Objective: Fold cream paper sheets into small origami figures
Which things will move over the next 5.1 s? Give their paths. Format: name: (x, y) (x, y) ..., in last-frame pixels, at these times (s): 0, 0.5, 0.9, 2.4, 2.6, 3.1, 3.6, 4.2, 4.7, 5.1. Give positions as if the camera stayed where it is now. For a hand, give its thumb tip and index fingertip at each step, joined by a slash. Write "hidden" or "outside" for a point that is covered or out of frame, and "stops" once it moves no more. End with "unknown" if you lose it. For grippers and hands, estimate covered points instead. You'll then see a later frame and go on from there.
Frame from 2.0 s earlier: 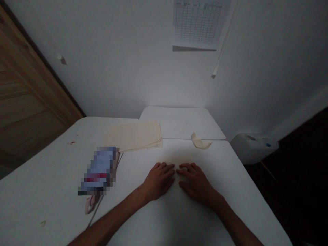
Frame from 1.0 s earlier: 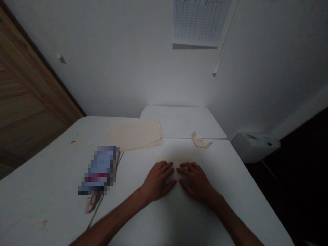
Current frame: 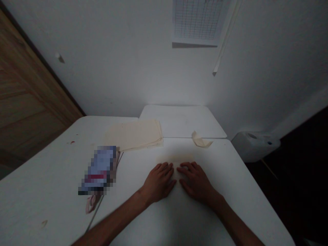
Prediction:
left hand: (175, 181)/(175, 170) (174, 181)/(180, 171) (174, 181)/(179, 170) (172, 178)/(177, 173) (173, 178)/(177, 173) (173, 178)/(178, 173) (173, 179)/(178, 173) (172, 178)/(177, 174) (168, 180)/(173, 174) (160, 181)/(164, 170)
right hand: (183, 181)/(178, 170) (183, 181)/(177, 169) (183, 181)/(177, 169) (183, 181)/(177, 169) (183, 181)/(177, 169) (183, 181)/(177, 170) (178, 182)/(174, 166) (179, 186)/(174, 166) stops

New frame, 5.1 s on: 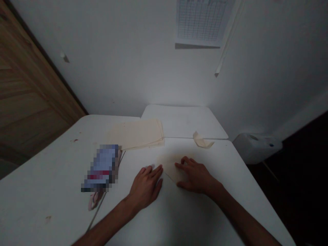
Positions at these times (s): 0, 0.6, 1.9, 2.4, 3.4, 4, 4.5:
cream origami paper sheet: (174, 169) (174, 170) (174, 170) (176, 170) (180, 170) stops
left hand: (161, 180)/(165, 170) (162, 187)/(172, 176) (160, 181)/(168, 171) (167, 193)/(177, 183) (171, 178)/(175, 174) (174, 178)/(178, 170) (180, 190)/(178, 171)
right hand: (180, 185)/(175, 165) (179, 186)/(175, 165) (180, 186)/(175, 165) (179, 185)/(175, 165) (190, 173)/(190, 159) (195, 171)/(194, 161) (193, 191)/(187, 177)

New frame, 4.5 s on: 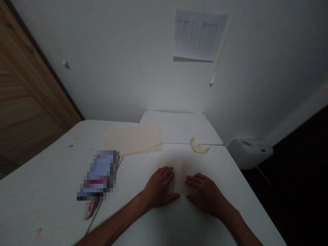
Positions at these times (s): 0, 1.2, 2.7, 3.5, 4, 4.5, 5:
cream origami paper sheet: (179, 177) (180, 177) (170, 173) stops
left hand: (178, 197)/(175, 177) (176, 185)/(178, 187) (168, 190)/(170, 194) (168, 192)/(173, 192) (167, 197)/(173, 196) (168, 198)/(174, 194) (166, 199)/(174, 193)
right hand: (190, 197)/(185, 183) (194, 188)/(186, 189) (175, 174)/(172, 166) (173, 173)/(171, 167) (173, 173)/(171, 167) (174, 173)/(172, 163) (175, 171)/(172, 162)

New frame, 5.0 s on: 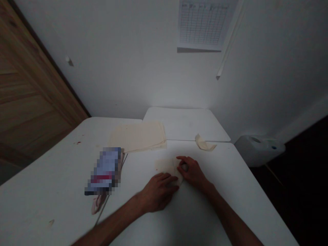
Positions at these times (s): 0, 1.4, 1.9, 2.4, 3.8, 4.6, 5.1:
left hand: (171, 196)/(179, 190) (178, 186)/(177, 185) (178, 187)/(177, 184) (180, 188)/(177, 183) (178, 189)/(178, 183) (178, 189)/(178, 183) (173, 183)/(177, 179)
right hand: (180, 167)/(177, 158) (180, 168)/(177, 158) (189, 180)/(182, 179) (188, 191)/(178, 189) (196, 171)/(193, 166) (193, 183)/(183, 178) (190, 173)/(189, 167)

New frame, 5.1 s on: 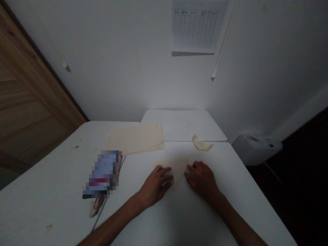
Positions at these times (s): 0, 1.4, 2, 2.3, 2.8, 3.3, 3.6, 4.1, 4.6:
left hand: (171, 184)/(174, 179) (170, 176)/(170, 168) (171, 177)/(171, 167) (170, 174)/(170, 167) (169, 170)/(168, 171) stops
right hand: (187, 173)/(186, 168) (179, 178)/(173, 171) (179, 178)/(173, 172) (179, 178)/(173, 172) (179, 178)/(173, 172) (178, 178)/(173, 171) (179, 178)/(173, 171) (179, 179)/(173, 173) (177, 182)/(173, 177)

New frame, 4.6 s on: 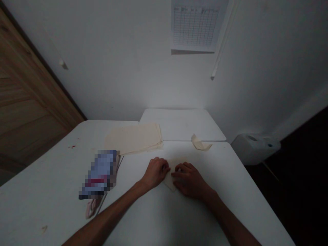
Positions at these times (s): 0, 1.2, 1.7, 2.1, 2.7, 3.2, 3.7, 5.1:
right hand: (176, 182)/(172, 177) (173, 182)/(170, 171) (173, 182)/(170, 171) (173, 184)/(169, 171) (173, 184)/(170, 171) (173, 185)/(170, 172) (173, 185)/(170, 172) (173, 193)/(169, 170)

